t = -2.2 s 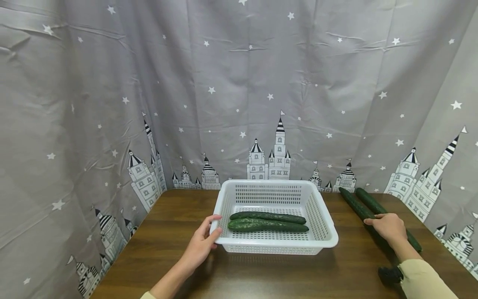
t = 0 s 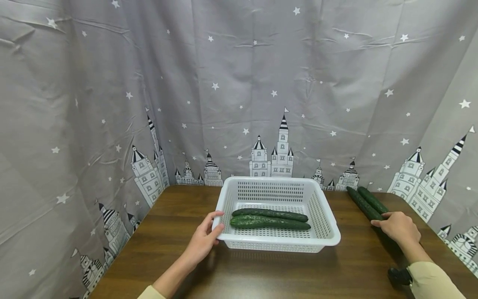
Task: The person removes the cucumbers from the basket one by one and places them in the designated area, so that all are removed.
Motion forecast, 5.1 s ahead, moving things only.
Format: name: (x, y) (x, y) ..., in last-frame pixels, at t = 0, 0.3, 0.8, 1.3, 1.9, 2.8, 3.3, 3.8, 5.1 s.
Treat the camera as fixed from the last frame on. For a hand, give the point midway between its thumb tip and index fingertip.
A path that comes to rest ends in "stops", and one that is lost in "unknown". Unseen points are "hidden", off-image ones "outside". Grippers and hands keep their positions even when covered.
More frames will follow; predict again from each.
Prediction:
right hand: (367, 217) (368, 216) (363, 208) (347, 193) (321, 181) (288, 178) (276, 184) (272, 194) (270, 214)

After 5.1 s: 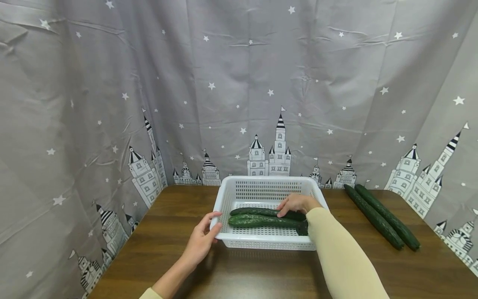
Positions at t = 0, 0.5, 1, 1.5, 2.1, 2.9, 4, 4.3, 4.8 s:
slim dark green cucumber: (267, 212) (268, 211) (269, 209) (269, 209) (268, 209) (270, 204) (278, 185) (283, 182) (295, 174)
right hand: (268, 213) (268, 211) (267, 209) (267, 210) (266, 210) (266, 204) (275, 186) (279, 182) (291, 176)

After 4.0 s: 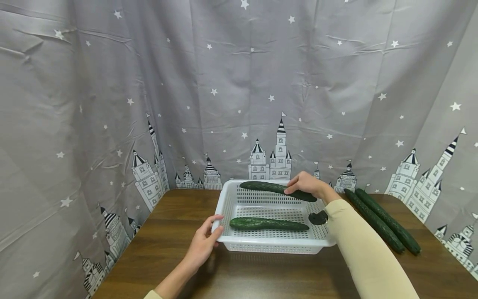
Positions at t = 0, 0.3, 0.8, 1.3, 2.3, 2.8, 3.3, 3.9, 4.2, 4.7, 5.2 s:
slim dark green cucumber: (279, 189) (283, 185) (296, 178) (311, 176) (338, 181) (346, 189) (352, 197) (356, 206) (356, 210) (356, 216) (359, 217)
right hand: (275, 189) (280, 185) (292, 179) (306, 178) (333, 185) (343, 194) (347, 202) (350, 211) (347, 215) (346, 220) (352, 221)

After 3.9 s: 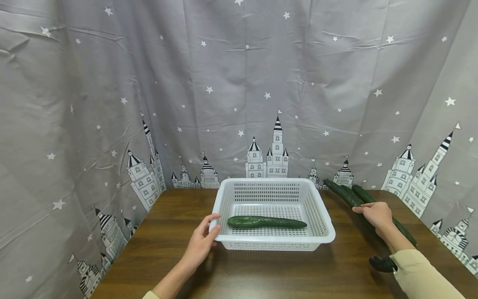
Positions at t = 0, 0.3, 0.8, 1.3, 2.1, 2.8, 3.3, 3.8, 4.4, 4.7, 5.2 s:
slim dark green cucumber: (353, 203) (353, 206) (353, 213) (356, 214) stops
right hand: (347, 207) (345, 212) (344, 217) (349, 218) (351, 214) (344, 205) (329, 193) (311, 184) (290, 183) (282, 183) (270, 188)

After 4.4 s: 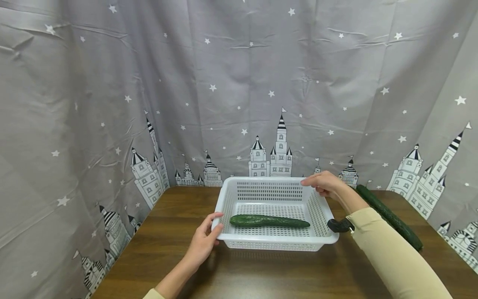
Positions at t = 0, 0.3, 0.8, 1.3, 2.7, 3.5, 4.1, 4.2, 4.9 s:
glossy tapered green cucumber: (270, 221) (270, 221) (270, 221) (270, 221) (269, 221) (272, 211) stops
right hand: (293, 182) (285, 183) (273, 188) (268, 197) (270, 220) (271, 209) stops

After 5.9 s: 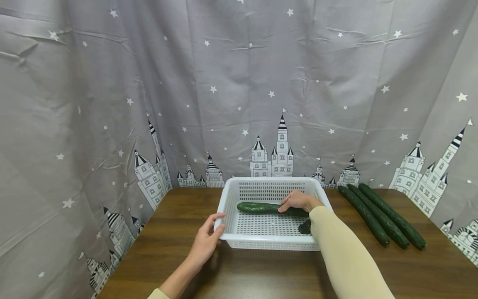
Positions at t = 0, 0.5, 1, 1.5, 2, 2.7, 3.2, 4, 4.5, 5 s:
glossy tapered green cucumber: (274, 208) (274, 207) (275, 200) (278, 192) (285, 185) (304, 177) (319, 175) (341, 186) (347, 194) hidden
right hand: (269, 208) (269, 206) (269, 199) (272, 191) (279, 184) (298, 178) (313, 177) (334, 187) (339, 197) unknown

